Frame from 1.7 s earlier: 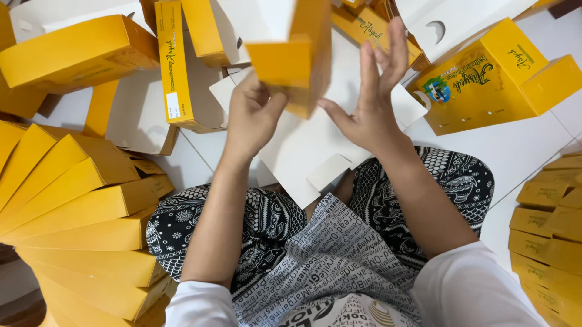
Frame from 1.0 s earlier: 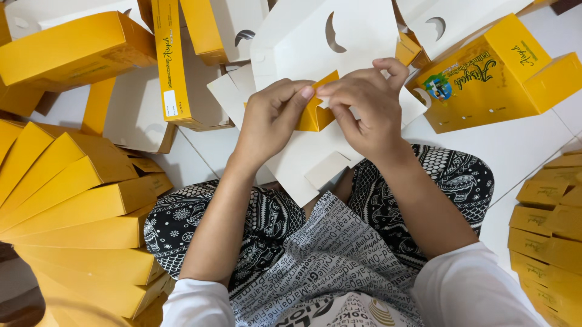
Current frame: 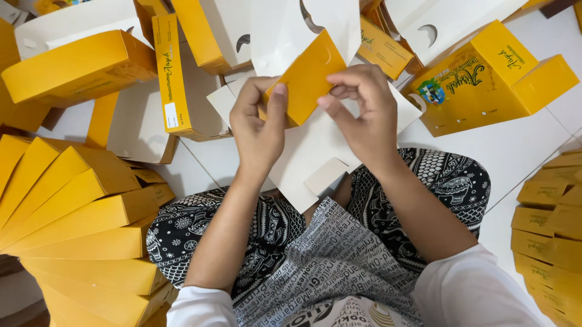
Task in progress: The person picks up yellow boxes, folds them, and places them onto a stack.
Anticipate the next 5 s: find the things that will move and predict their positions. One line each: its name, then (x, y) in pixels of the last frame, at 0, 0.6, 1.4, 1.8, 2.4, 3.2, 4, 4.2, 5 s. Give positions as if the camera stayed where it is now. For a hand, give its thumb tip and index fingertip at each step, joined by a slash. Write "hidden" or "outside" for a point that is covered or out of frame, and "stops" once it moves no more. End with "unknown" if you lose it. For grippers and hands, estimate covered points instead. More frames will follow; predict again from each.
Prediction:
yellow printed cardboard box: (307, 68) (312, 103) (267, 145) (264, 141) (282, 79) (286, 106) (294, 96) (320, 77) hidden
left hand: (282, 91)/(288, 97) (323, 134)/(350, 90) (316, 100)/(318, 89) (318, 113)/(312, 105) (342, 148)/(338, 129) (317, 133)/(319, 126) (318, 114)/(314, 113) (271, 108)/(266, 97) (229, 74)/(233, 71)
right hand: (327, 99)/(335, 85) (326, 118)/(340, 96) (342, 95)/(344, 89) (322, 108)/(331, 92) (344, 95)/(345, 82) (326, 108)/(323, 113) (336, 101)/(331, 72) (388, 53)/(396, 24) (322, 107)/(315, 97)

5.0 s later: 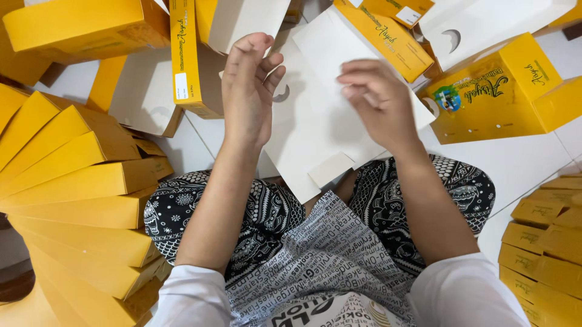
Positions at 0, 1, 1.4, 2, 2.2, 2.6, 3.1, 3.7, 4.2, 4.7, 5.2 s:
yellow printed cardboard box: (318, 114) (323, 107) (353, 68) (349, 103) (352, 98) (366, 65) (320, 67) (318, 68) (325, 68) (313, 66) (297, 62)
left hand: (259, 51)/(263, 48) (308, 88)/(312, 80) (317, 77)/(307, 73) (337, 104)/(344, 106) (344, 110)/(339, 104) (378, 159)/(377, 148) (332, 83)/(332, 57) (326, 88)/(341, 91) (340, 96)/(349, 93) (336, 95)/(338, 84) (322, 84)/(309, 66)
right hand: (348, 100)/(341, 89) (326, 138)/(340, 127) (380, 101)/(364, 94) (345, 107)/(350, 116) (363, 111)/(356, 109) (442, 141)/(436, 92) (347, 116)/(348, 115) (362, 84)/(354, 78) (366, 86)/(363, 79) (363, 94)/(348, 79) (349, 104)/(337, 86)

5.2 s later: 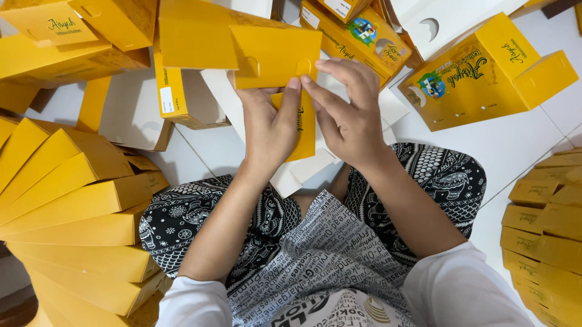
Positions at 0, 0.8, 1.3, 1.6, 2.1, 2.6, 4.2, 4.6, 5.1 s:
yellow printed cardboard box: (268, 68) (287, 108) (280, 106) (293, 77) (304, 77) (330, 69) (253, 60) (252, 107) (251, 119)
left hand: (295, 87)/(280, 70) (329, 100)/(330, 91) (339, 112)/(335, 106) (326, 108)/(315, 96) (338, 159)/(336, 94) (318, 123)/(323, 115) (343, 116)/(347, 100) (301, 100)/(287, 89) (303, 117)/(307, 109)
right hand: (323, 104)/(309, 88) (354, 83)/(347, 80) (354, 94)/(353, 91) (328, 125)/(331, 91) (344, 131)/(383, 33) (342, 97)/(343, 98) (345, 90)/(357, 85) (340, 98)/(339, 105) (327, 111)/(333, 85)

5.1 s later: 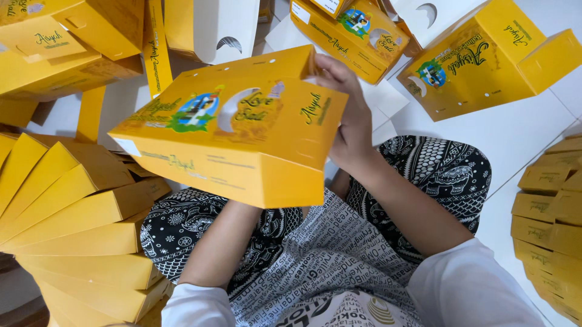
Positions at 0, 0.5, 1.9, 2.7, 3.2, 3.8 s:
yellow printed cardboard box: (241, 123) (274, 69) (278, 104) (292, 98) (237, 60) (237, 60)
yellow printed cardboard box: (377, 104) (377, 104) (377, 104) (377, 104) (377, 104) (294, 115)
left hand: (297, 115)/(301, 107) (321, 146)/(315, 119) (321, 137)/(315, 94) (265, 94)/(253, 83) (227, 76)/(213, 48) (301, 143)/(291, 110)
right hand: (314, 111)/(318, 84) (338, 92)/(338, 80) (328, 111)/(323, 120) (338, 84)/(329, 62) (316, 169)/(285, 142) (309, 140)/(304, 136)

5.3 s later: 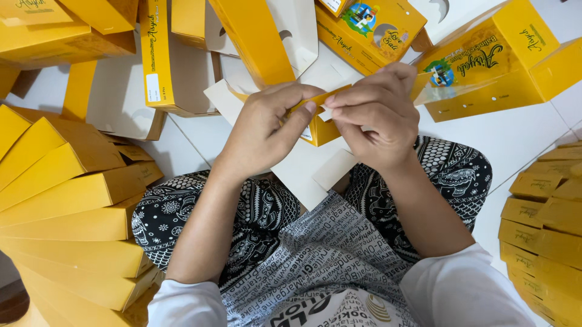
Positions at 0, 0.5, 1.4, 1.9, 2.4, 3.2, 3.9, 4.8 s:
yellow printed cardboard box: hidden hidden hidden hidden (327, 115) (366, 108) (298, 74) hidden
left hand: (316, 108)/(327, 109) (314, 114)/(323, 127) (318, 112)/(327, 119) (323, 118)/(332, 124) (324, 111)/(327, 124) (328, 116)/(328, 112) (354, 125)/(350, 111) (316, 91)/(329, 101)
right hand: (335, 106)/(336, 121) (338, 120)/(340, 131) (328, 112)/(332, 121) (330, 121)/(331, 121) (327, 122)/(333, 128) (349, 121)/(350, 123) (360, 84)/(385, 65) (343, 93)/(342, 85)

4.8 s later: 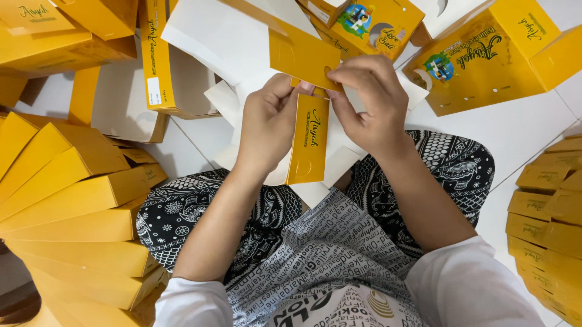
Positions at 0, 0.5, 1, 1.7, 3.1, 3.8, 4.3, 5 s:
yellow printed cardboard box: (291, 73) (282, 68) (269, 66) (285, 99) (326, 78) (360, 62) (360, 64) (359, 71)
left hand: (309, 87)/(322, 97) (286, 89)/(304, 92) (298, 84)/(305, 86) (286, 103)/(276, 66) (355, 171)/(375, 132) (265, 104)/(282, 93) (304, 91)/(288, 89) (327, 115)/(346, 103)
right hand: (335, 89)/(334, 81) (327, 93)/(317, 81) (315, 104)/(314, 86) (315, 108)/(324, 101) (427, 80)/(393, 37) (350, 117)/(377, 78) (370, 117)/(362, 114) (375, 112)/(367, 131)

